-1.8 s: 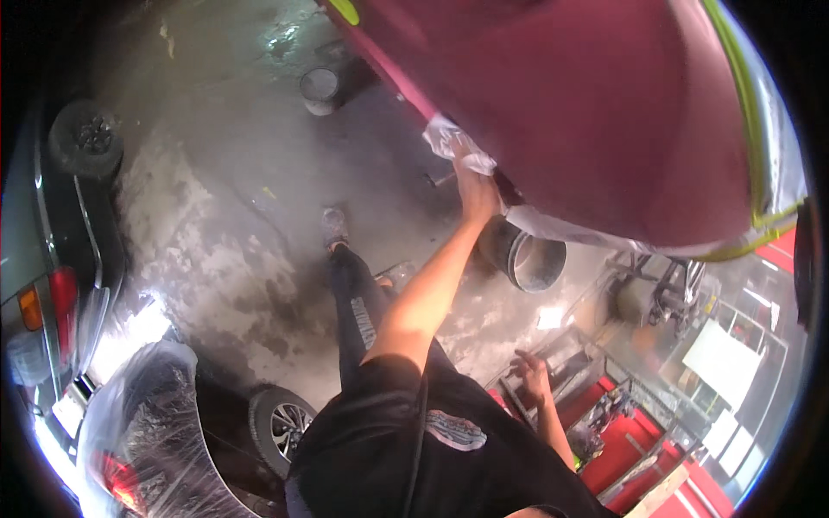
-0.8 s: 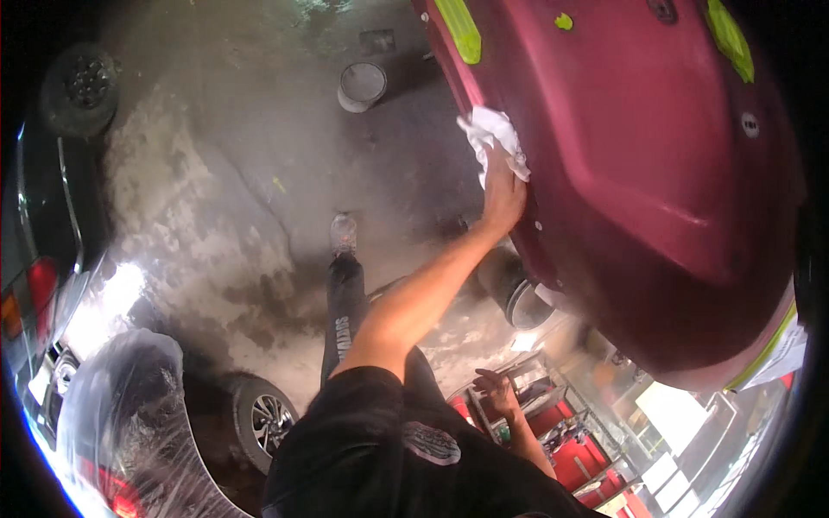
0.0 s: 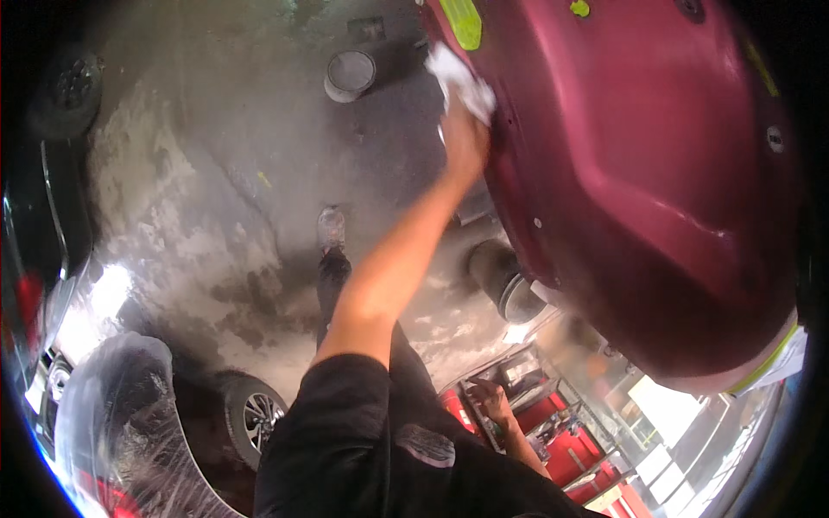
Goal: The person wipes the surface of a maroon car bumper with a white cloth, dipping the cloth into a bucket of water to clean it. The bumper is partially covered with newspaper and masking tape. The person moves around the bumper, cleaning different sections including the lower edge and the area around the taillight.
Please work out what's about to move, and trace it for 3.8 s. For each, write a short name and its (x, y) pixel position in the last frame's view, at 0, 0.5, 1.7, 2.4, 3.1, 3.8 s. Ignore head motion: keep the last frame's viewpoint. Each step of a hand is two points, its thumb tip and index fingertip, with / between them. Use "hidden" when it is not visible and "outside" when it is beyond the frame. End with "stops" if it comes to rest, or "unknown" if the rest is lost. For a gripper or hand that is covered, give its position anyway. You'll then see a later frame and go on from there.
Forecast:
white cleaning cloth: (460, 83) (508, 138) (519, 251) (539, 222) (514, 323) hidden
left hand: (471, 106)/(457, 82) (534, 162)/(531, 154) (538, 242)/(534, 226) (537, 233)/(540, 219) (507, 303)/(527, 300) unknown
right hand: (480, 391)/(473, 379) (500, 382)/(491, 367) (518, 385)/(511, 374) (529, 364)/(520, 353) (525, 344)/(515, 336) (469, 282)/(462, 280)

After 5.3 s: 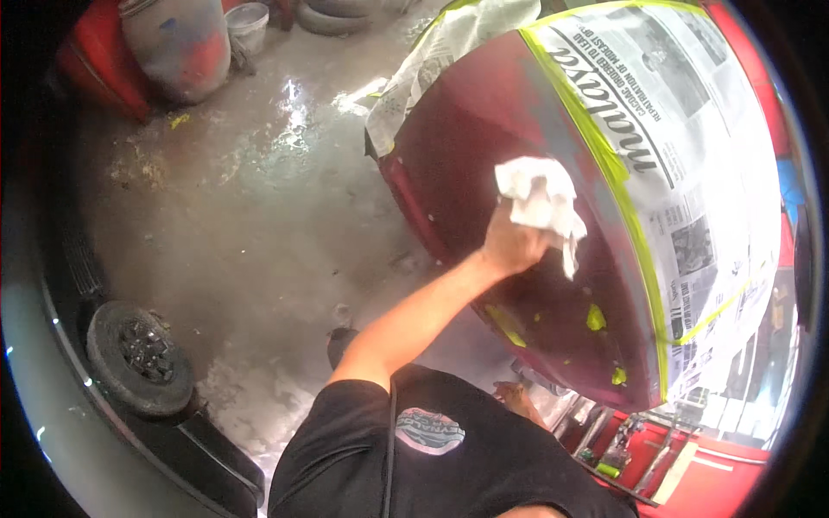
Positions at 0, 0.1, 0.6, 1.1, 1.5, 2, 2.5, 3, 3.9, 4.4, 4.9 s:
white cleaning cloth: (541, 198) (486, 112) (464, 135) (399, 168) (403, 190) (412, 219) (432, 231) (427, 242) (451, 259) (449, 270) (493, 328)
left hand: (558, 199)/(559, 179) (503, 130)/(498, 124) (484, 149)/(477, 127) (405, 164)/(398, 155) (416, 188)/(415, 182) (419, 211)/(415, 203) (440, 234)/(438, 225) (443, 245)/(442, 243) (466, 267)/(465, 261) (455, 275)/(456, 272) (481, 320)/(486, 314)
right hand: (506, 383)/(496, 381) (506, 379)/(498, 376) (503, 410)/(500, 406) (488, 408)/(485, 404) (497, 393)/(493, 389) (488, 406)/(484, 404) (485, 402)/(482, 398) (489, 401)/(485, 400) (531, 407)/(525, 403) (522, 417)/(517, 412) (519, 414)/(513, 409)

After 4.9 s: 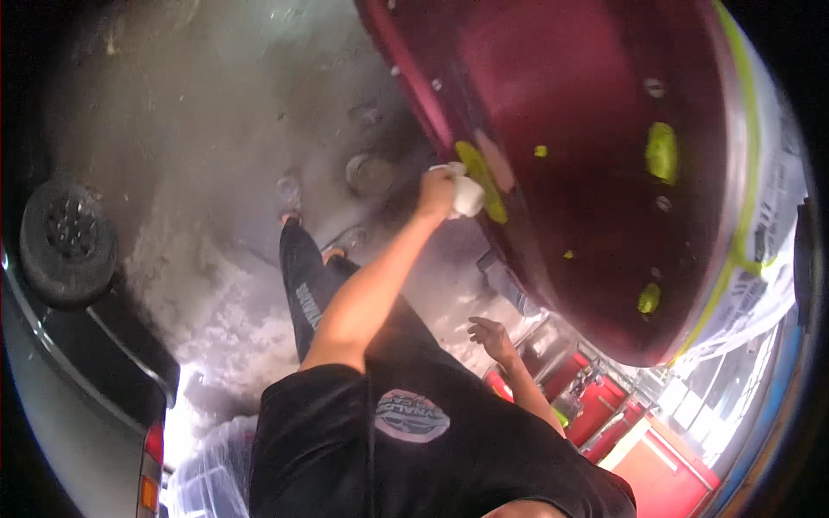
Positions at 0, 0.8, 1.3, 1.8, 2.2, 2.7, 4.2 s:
white cleaning cloth: (464, 192) (583, 25) (609, 92) (600, 187) (592, 200) (559, 109) (617, 216)
left hand: (449, 176)/(457, 170) (600, 90)/(620, 56) (605, 138)/(627, 128) (607, 239)/(620, 208) (629, 190)/(597, 176) (624, 147)/(610, 110) (614, 240)/(629, 237)
right hand: (478, 329)/(470, 320) (486, 317)/(479, 307) (485, 307)/(479, 299) (487, 315)/(474, 308) (477, 311)/(472, 301) (474, 315)/(468, 307) (480, 329)/(473, 319)

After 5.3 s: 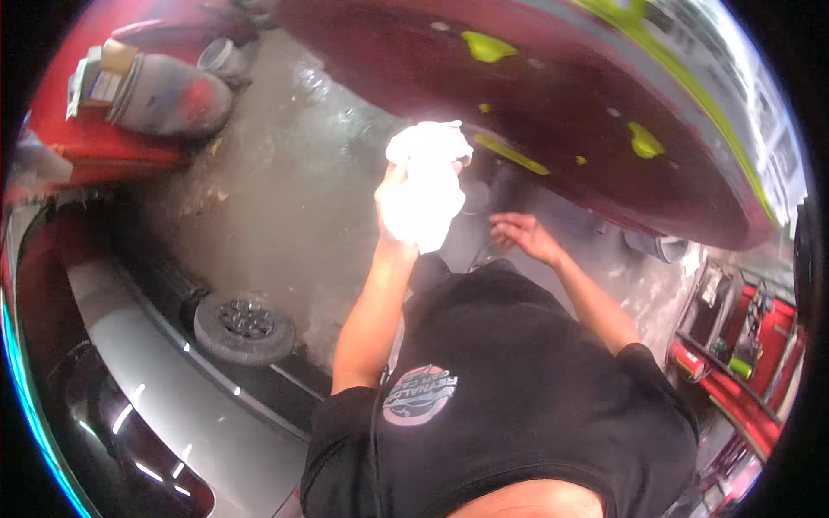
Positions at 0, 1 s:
white cleaning cloth: (425, 181) (207, 153)
left hand: (413, 158)/(431, 139) (163, 166)/(171, 146)
right hand: (501, 228)/(493, 222) (258, 117)/(255, 114)

